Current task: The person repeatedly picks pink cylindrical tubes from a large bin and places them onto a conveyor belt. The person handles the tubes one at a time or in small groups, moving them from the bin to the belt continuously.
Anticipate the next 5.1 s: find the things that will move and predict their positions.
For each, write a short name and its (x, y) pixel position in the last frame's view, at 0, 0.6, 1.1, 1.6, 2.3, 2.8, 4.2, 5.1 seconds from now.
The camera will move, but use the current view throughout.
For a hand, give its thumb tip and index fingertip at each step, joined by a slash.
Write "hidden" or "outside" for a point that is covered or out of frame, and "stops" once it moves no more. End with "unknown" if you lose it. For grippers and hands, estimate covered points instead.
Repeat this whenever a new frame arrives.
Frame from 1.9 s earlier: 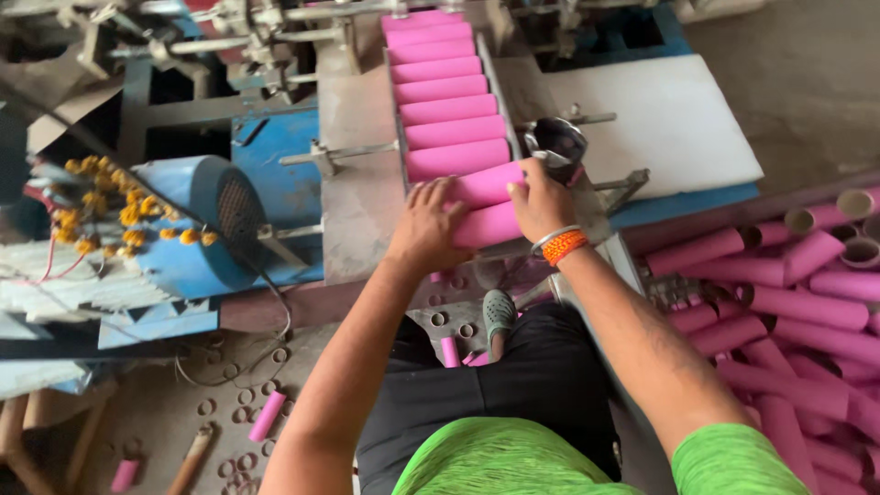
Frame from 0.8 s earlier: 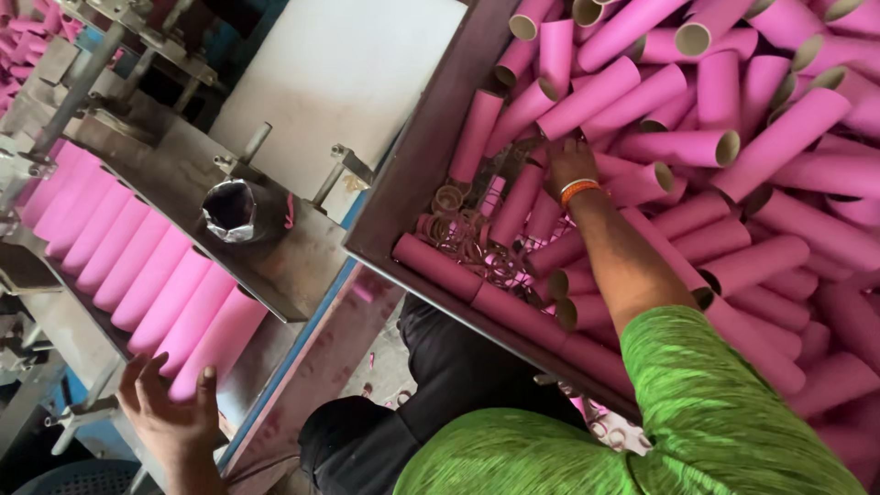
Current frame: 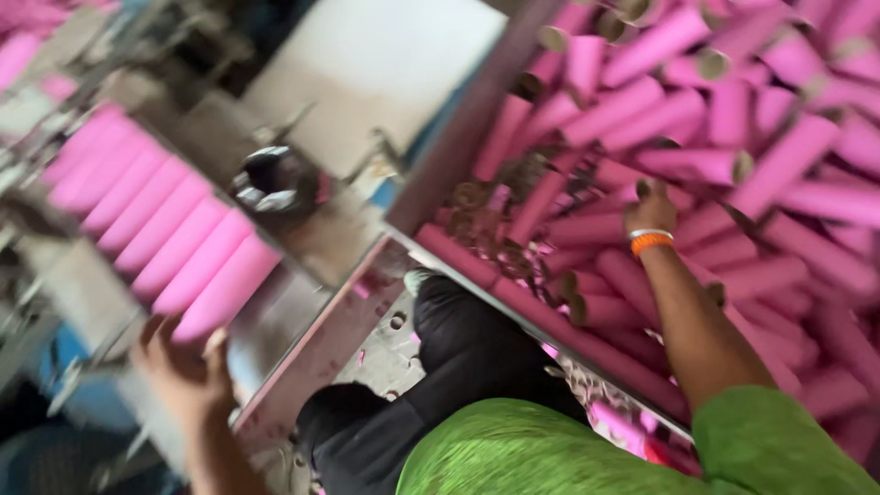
pair of pink cardboard tubes: (594, 224) (429, 156) (258, 290) (239, 284) (206, 253) stops
pair of pink cardboard tubes: hidden hidden hidden hidden hidden hidden (259, 269) (218, 299)
left hand: (226, 330)/(180, 319) (228, 319)/(187, 301) (280, 323)/(231, 299) (254, 328)/(213, 291) (258, 299)/(197, 275) (246, 307)/(179, 292) (275, 312)/(231, 290) (230, 336)/(176, 316)
right hand: (634, 194)/(640, 180) (477, 121)/(483, 79) (306, 216)/(311, 204) (591, 187)/(599, 180) (503, 191)/(493, 179) (461, 229)/(451, 228) (542, 153)/(548, 144) (654, 195)/(681, 174)

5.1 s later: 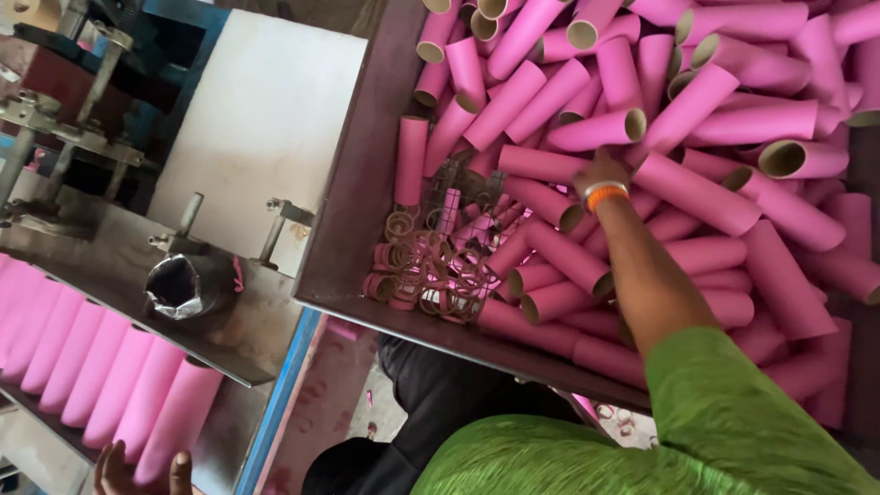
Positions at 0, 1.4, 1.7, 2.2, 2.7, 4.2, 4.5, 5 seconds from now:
pair of pink cardboard tubes: hidden (260, 308) (223, 375) (215, 385) (60, 358) stops
pair of pink cardboard tubes: hidden hidden hidden hidden hidden (307, 227) (204, 380) (196, 379)
left hand: (185, 447)/(125, 444) (200, 459)/(126, 438) (238, 422)/(143, 417) (239, 426)/(186, 414) (187, 449)/(115, 439) (139, 449)/(96, 439) (242, 421)/(179, 404) (232, 417)/(176, 399)
right hand: (581, 175)/(602, 147) (272, 274)/(245, 289) (243, 331)/(223, 342) (296, 276)/(274, 272) (610, 151)/(624, 118) (319, 180)/(312, 151) (203, 336)/(191, 325) (477, 175)/(479, 162)

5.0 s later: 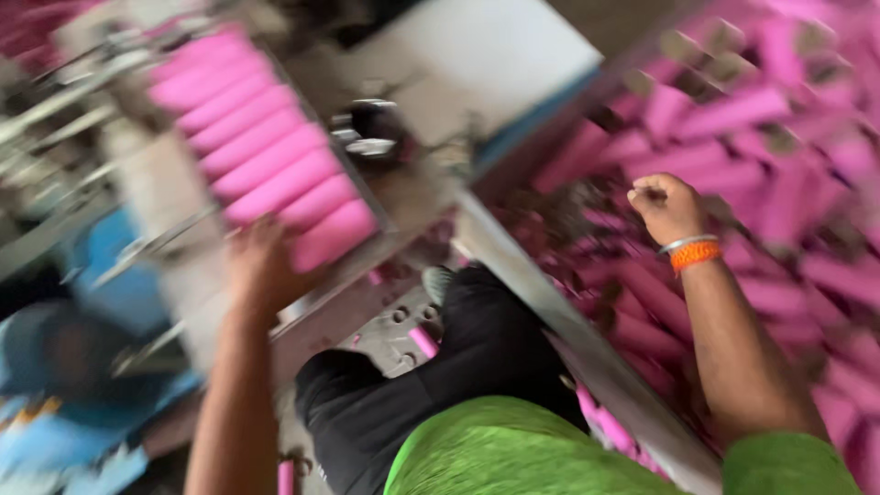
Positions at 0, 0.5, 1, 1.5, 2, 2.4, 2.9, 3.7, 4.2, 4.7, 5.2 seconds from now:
pair of pink cardboard tubes: (319, 223) (249, 156) stops
pair of pink cardboard tubes: hidden hidden hidden (652, 192) (409, 191) (336, 220) (313, 223) (275, 195) stops
pair of pink cardboard tubes: hidden hidden hidden hidden hidden hidden hidden hidden hidden (643, 206) (342, 213)
left hand: (328, 271)/(292, 229) (303, 246)/(246, 213) (308, 241)/(262, 215) (311, 231)/(273, 208) (322, 243)/(283, 209) (360, 265)/(325, 220) (333, 260)/(302, 212) (271, 248)/(237, 234) (270, 248)/(240, 234) (297, 236)/(262, 217) (335, 273)/(286, 224)
right hand: (629, 194)/(636, 185) (688, 290)/(672, 260) (625, 268)/(607, 251) (674, 155)/(683, 136) (441, 139)/(444, 131) (352, 183)/(359, 174) (631, 196)/(635, 198) (653, 326)/(637, 283) (572, 284)/(578, 271) (683, 191)/(659, 178) (392, 187)/(380, 176)

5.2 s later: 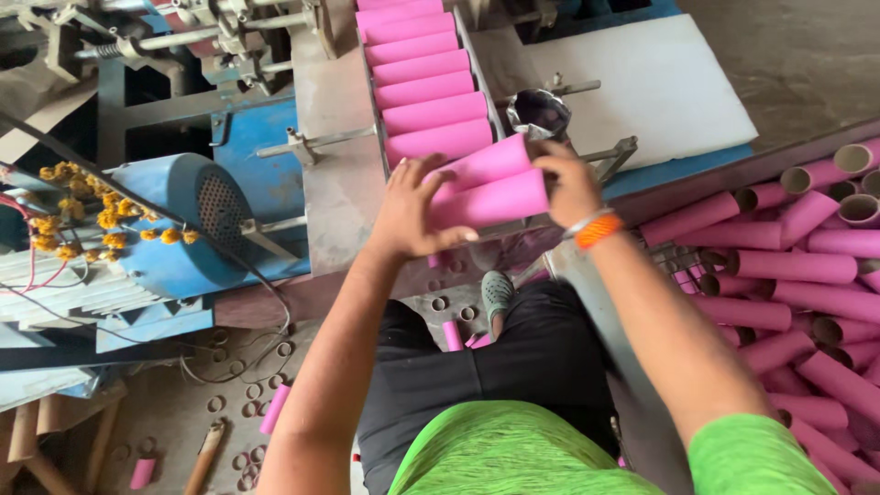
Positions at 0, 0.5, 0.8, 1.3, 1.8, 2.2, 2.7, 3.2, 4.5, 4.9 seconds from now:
pair of pink cardboard tubes: (487, 184) (447, 188) (438, 156) stops
pair of pink cardboard tubes: hidden hidden hidden (687, 293) (659, 298) (785, 283) (506, 185) (452, 188) (439, 125) (439, 125)
left hand: (470, 233)/(444, 174) (448, 227)/(431, 177) (438, 199)/(424, 153) (412, 187)/(385, 159) (419, 191)/(402, 163) (424, 188)/(408, 163) (450, 195)/(422, 157) (445, 232)/(437, 183) (421, 203)/(405, 167) (441, 203)/(419, 169)
right hand: (537, 179)/(532, 165) (663, 224)/(665, 205) (743, 314)/(748, 304) (672, 325)/(696, 321) (696, 300)/(713, 288) (849, 290)/(848, 288) (564, 164)/(571, 141) (631, 193)/(645, 187) (735, 288)/(737, 272) (709, 289)/(701, 277)

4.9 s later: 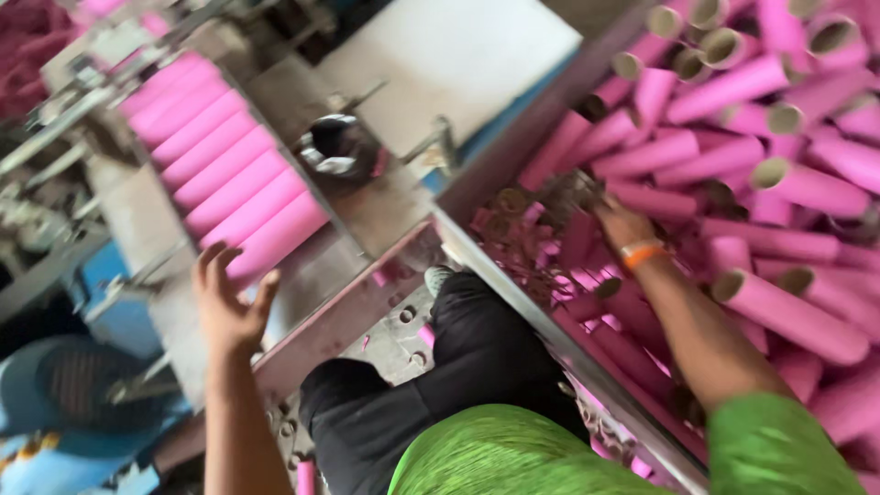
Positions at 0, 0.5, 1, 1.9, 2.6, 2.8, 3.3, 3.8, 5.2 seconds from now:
pair of pink cardboard tubes: hidden (533, 140) (300, 260) (248, 215) stops
pair of pink cardboard tubes: hidden hidden hidden hidden hidden hidden (505, 156) (291, 251) (246, 220)
left hand: (276, 277)/(240, 255) (262, 266)/(227, 246) (327, 291)/(286, 256) (263, 270)/(208, 240) (265, 268)/(217, 242) (265, 267)/(215, 241) (248, 258)/(217, 241) (301, 273)/(253, 244) (218, 294)/(201, 281)
right hand: (601, 211)/(592, 201) (600, 120)/(612, 98) (342, 208)/(343, 190) (621, 222)/(642, 197) (615, 192)/(618, 177) (592, 195)/(591, 190) (571, 129)/(573, 96) (315, 209)/(315, 195) (683, 295)/(670, 251)

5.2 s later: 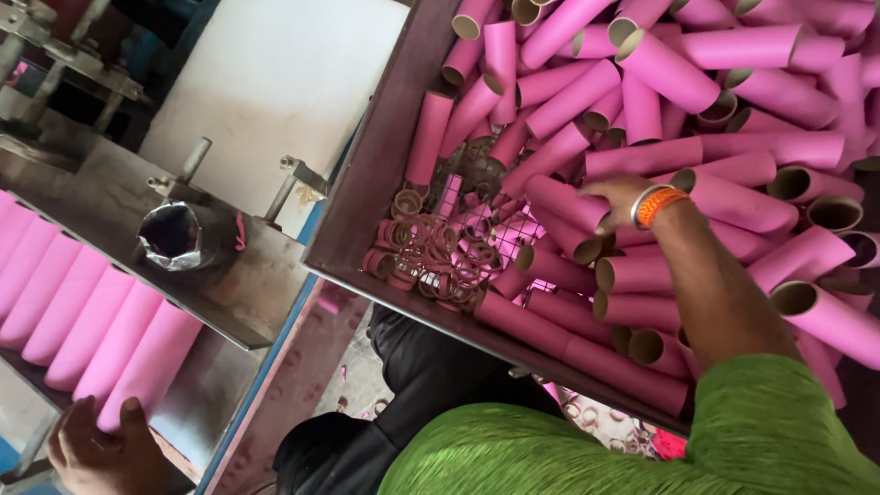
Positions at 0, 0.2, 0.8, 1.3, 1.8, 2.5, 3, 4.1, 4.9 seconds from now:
pair of pink cardboard tubes: (564, 217) (544, 221) (522, 188) (517, 190) (190, 338) (168, 356) (102, 350) stops
pair of pink cardboard tubes: hidden hidden hidden hidden hidden hidden hidden (212, 327) (162, 367)
left hand: (131, 425)/(103, 422) (115, 433)/(112, 427) (122, 422)/(112, 423) (136, 396)/(120, 402) (200, 402)/(120, 386) (206, 388)/(142, 367) (150, 385)/(102, 389) (157, 429)/(100, 400) (186, 393)/(134, 373)
right hand: (602, 232)/(578, 194) (586, 198)/(577, 186) (535, 164)/(543, 147) (521, 189)/(508, 187) (252, 269)/(209, 286) (529, 196)/(524, 178) (548, 247)/(520, 236) (268, 259)/(246, 255) (523, 198)/(521, 182)

